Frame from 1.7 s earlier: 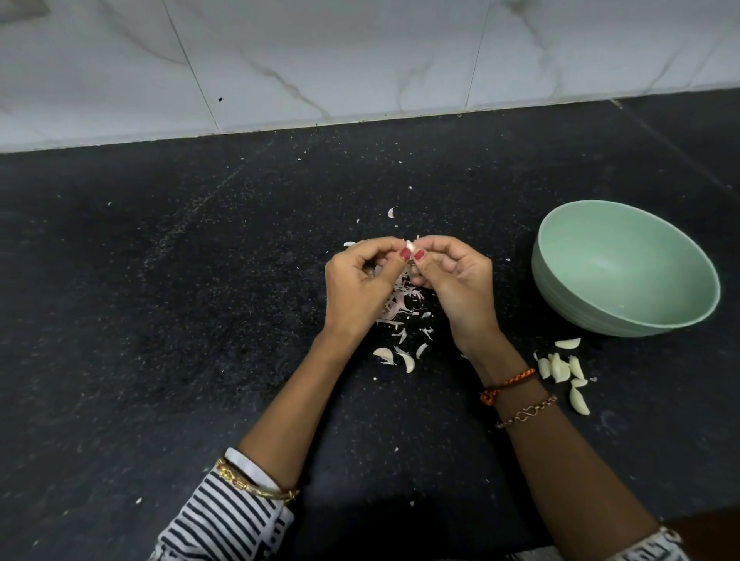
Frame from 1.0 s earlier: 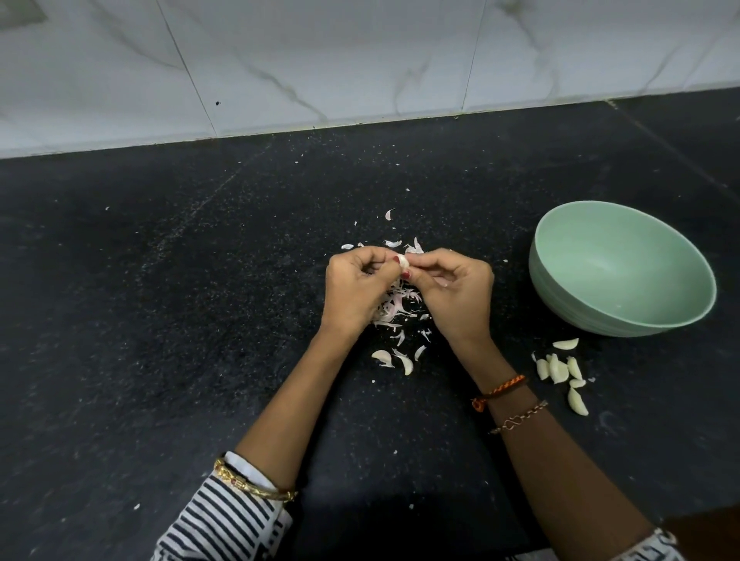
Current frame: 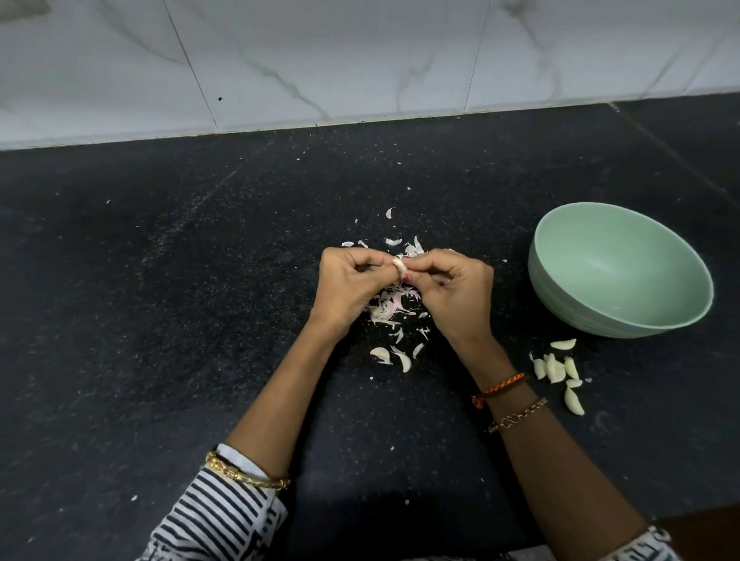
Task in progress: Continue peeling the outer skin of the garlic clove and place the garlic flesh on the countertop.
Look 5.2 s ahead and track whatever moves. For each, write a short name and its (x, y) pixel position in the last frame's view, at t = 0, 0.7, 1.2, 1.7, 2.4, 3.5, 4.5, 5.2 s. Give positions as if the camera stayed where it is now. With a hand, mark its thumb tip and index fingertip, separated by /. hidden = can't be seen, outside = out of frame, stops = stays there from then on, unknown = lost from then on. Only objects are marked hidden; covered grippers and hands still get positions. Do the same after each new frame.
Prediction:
small garlic clove: (400, 266) (406, 252) (401, 257) (410, 255) (408, 264) (413, 250) (410, 257) (409, 264)
left hand: (402, 268)/(405, 263) (401, 256)/(401, 242) (389, 256)/(392, 238) (402, 256)/(408, 244) (398, 257)/(398, 260) (404, 258)/(409, 243) (412, 262)/(413, 257) (407, 264)/(417, 262)
right hand: (404, 268)/(403, 261) (406, 259)/(405, 244) (399, 261)/(399, 238) (411, 256)/(404, 235) (406, 264)/(404, 250) (419, 251)/(414, 235) (417, 249)/(410, 243) (413, 262)/(408, 257)

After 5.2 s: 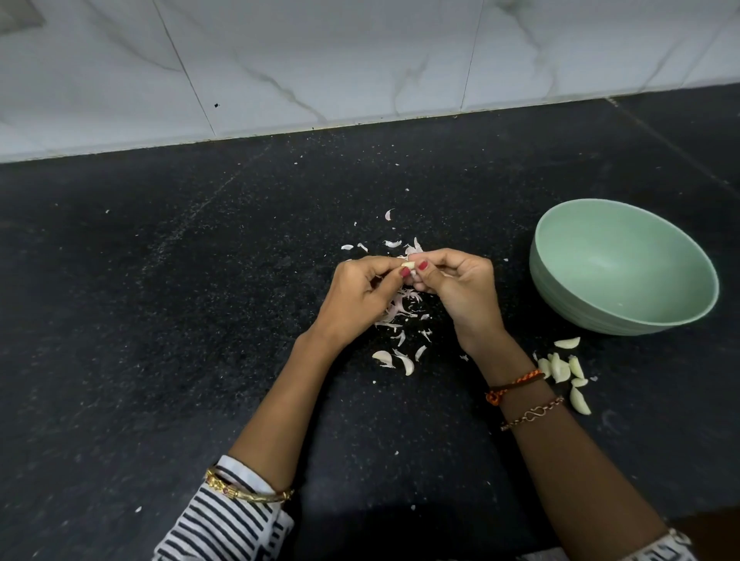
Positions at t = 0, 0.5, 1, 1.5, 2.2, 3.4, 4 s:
left hand: (407, 266)/(417, 264) (405, 266)/(421, 257) (407, 260)/(415, 261) (399, 263)/(412, 264) (400, 259)/(389, 260) (404, 261)/(399, 257) (395, 246)/(396, 245)
right hand: (413, 264)/(407, 259) (410, 265)/(406, 258) (415, 258)/(406, 258) (410, 260)/(408, 253) (411, 255)/(410, 248) (414, 257)/(412, 243) (409, 257)/(407, 248)

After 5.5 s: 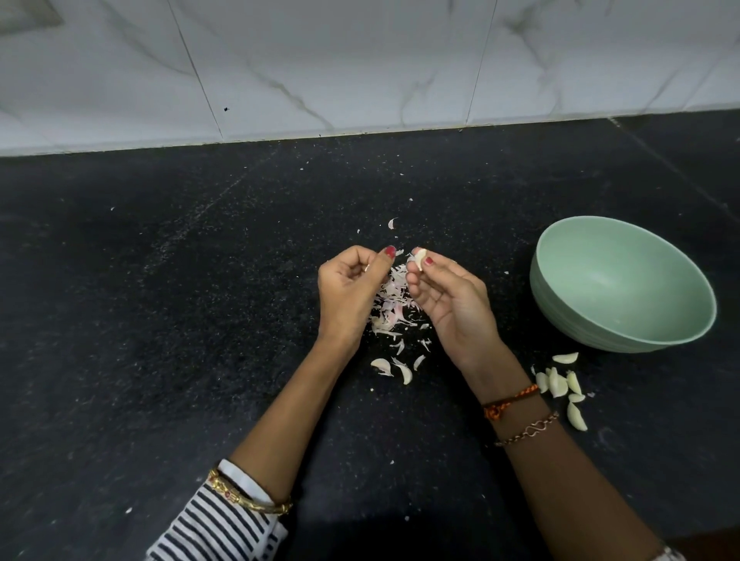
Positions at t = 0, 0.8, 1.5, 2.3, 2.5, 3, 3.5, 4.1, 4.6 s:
small garlic clove: (420, 258) (407, 274) (408, 267) (407, 267) (403, 269) (421, 258) (408, 265) (412, 272) (413, 272)
left hand: (389, 249)/(388, 270) (412, 272)/(411, 266) (393, 268)/(398, 264) (400, 260)/(408, 251) (395, 260)/(404, 256) (383, 243)/(382, 286) (398, 268)/(404, 263) (408, 275)/(408, 275) (392, 264)/(400, 265)
right hand: (418, 259)/(412, 251) (404, 278)/(401, 270) (403, 275)/(400, 262) (404, 274)/(401, 262) (399, 274)/(400, 245) (418, 261)/(417, 248) (409, 268)/(405, 254) (410, 274)/(411, 260) (413, 268)/(410, 259)

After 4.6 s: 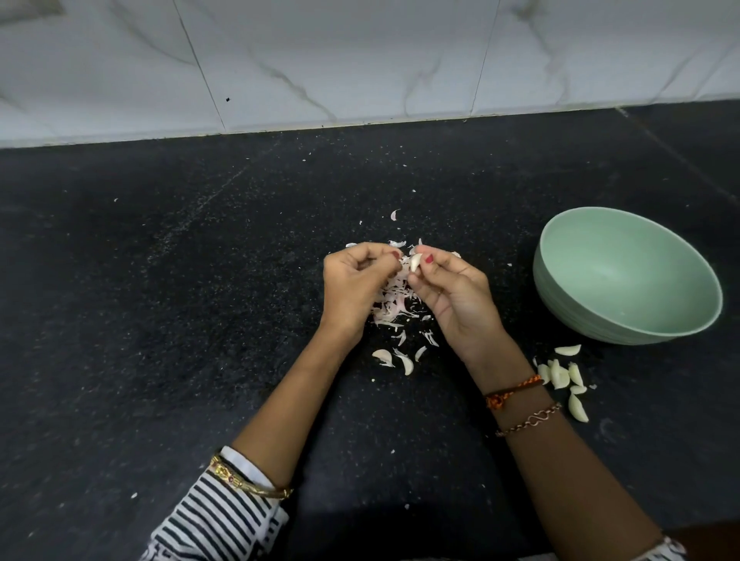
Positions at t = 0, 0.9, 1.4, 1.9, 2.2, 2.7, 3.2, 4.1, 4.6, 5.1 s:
small garlic clove: (415, 263) (412, 268) (417, 261) (410, 267) (415, 265) (416, 261) (415, 261) (484, 320) (453, 307) (541, 354)
left hand: (394, 255)/(402, 256) (409, 272)/(410, 262) (387, 252)/(404, 263) (405, 255)/(406, 265) (395, 255)/(403, 249) (406, 258)/(407, 257) (408, 265)/(405, 272) (440, 288)/(448, 276) (446, 295)/(453, 297) (398, 292)/(419, 268)
right hand: (416, 259)/(412, 250) (408, 269)/(409, 262) (419, 256)/(414, 250) (409, 257)/(405, 255) (416, 260)/(414, 248) (416, 257)/(410, 244) (411, 265)/(406, 250) (481, 319)/(477, 305) (448, 306)/(453, 300) (528, 354)/(537, 347)

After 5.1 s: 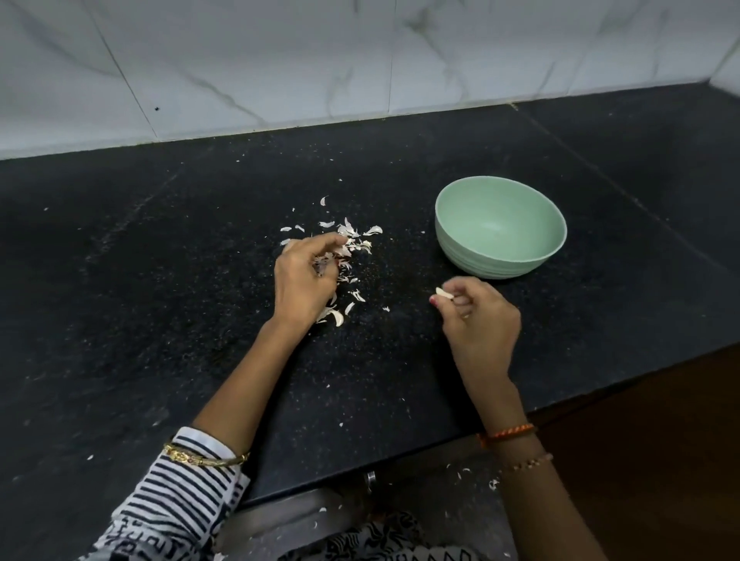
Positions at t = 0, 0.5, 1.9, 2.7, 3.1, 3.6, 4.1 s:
small garlic clove: (444, 294) (474, 311) stops
curved garlic clove: (324, 313) (324, 313) (324, 313) (318, 224) (314, 231) (307, 231) (319, 220)
left hand: (326, 260)/(342, 237) (336, 247)/(337, 233) (293, 228)/(296, 201) (306, 227)/(310, 220) (306, 235)/(309, 222) (305, 235)/(300, 227) (291, 226)/(302, 220)
right hand: (435, 295)/(440, 289) (462, 304)/(471, 302) (334, 237)/(328, 222) (317, 225)/(311, 214) (315, 233)/(317, 224) (320, 228)/(317, 226) (320, 227)/(318, 215)

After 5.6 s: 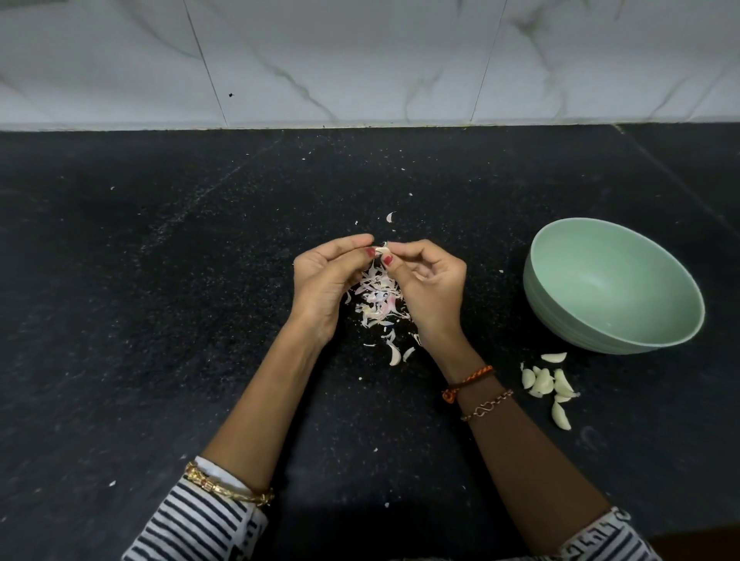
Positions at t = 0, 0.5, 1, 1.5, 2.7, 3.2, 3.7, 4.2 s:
curved garlic clove: (380, 251) (377, 253) (388, 247) (392, 248) (383, 257) (397, 245) (392, 257) (390, 260)
left hand: (374, 251)/(376, 240) (375, 252)/(368, 236) (378, 249)/(379, 241) (383, 257)/(380, 243) (374, 258)/(383, 260) (387, 248)/(377, 261) (385, 252)/(380, 245) (386, 259)/(386, 253)

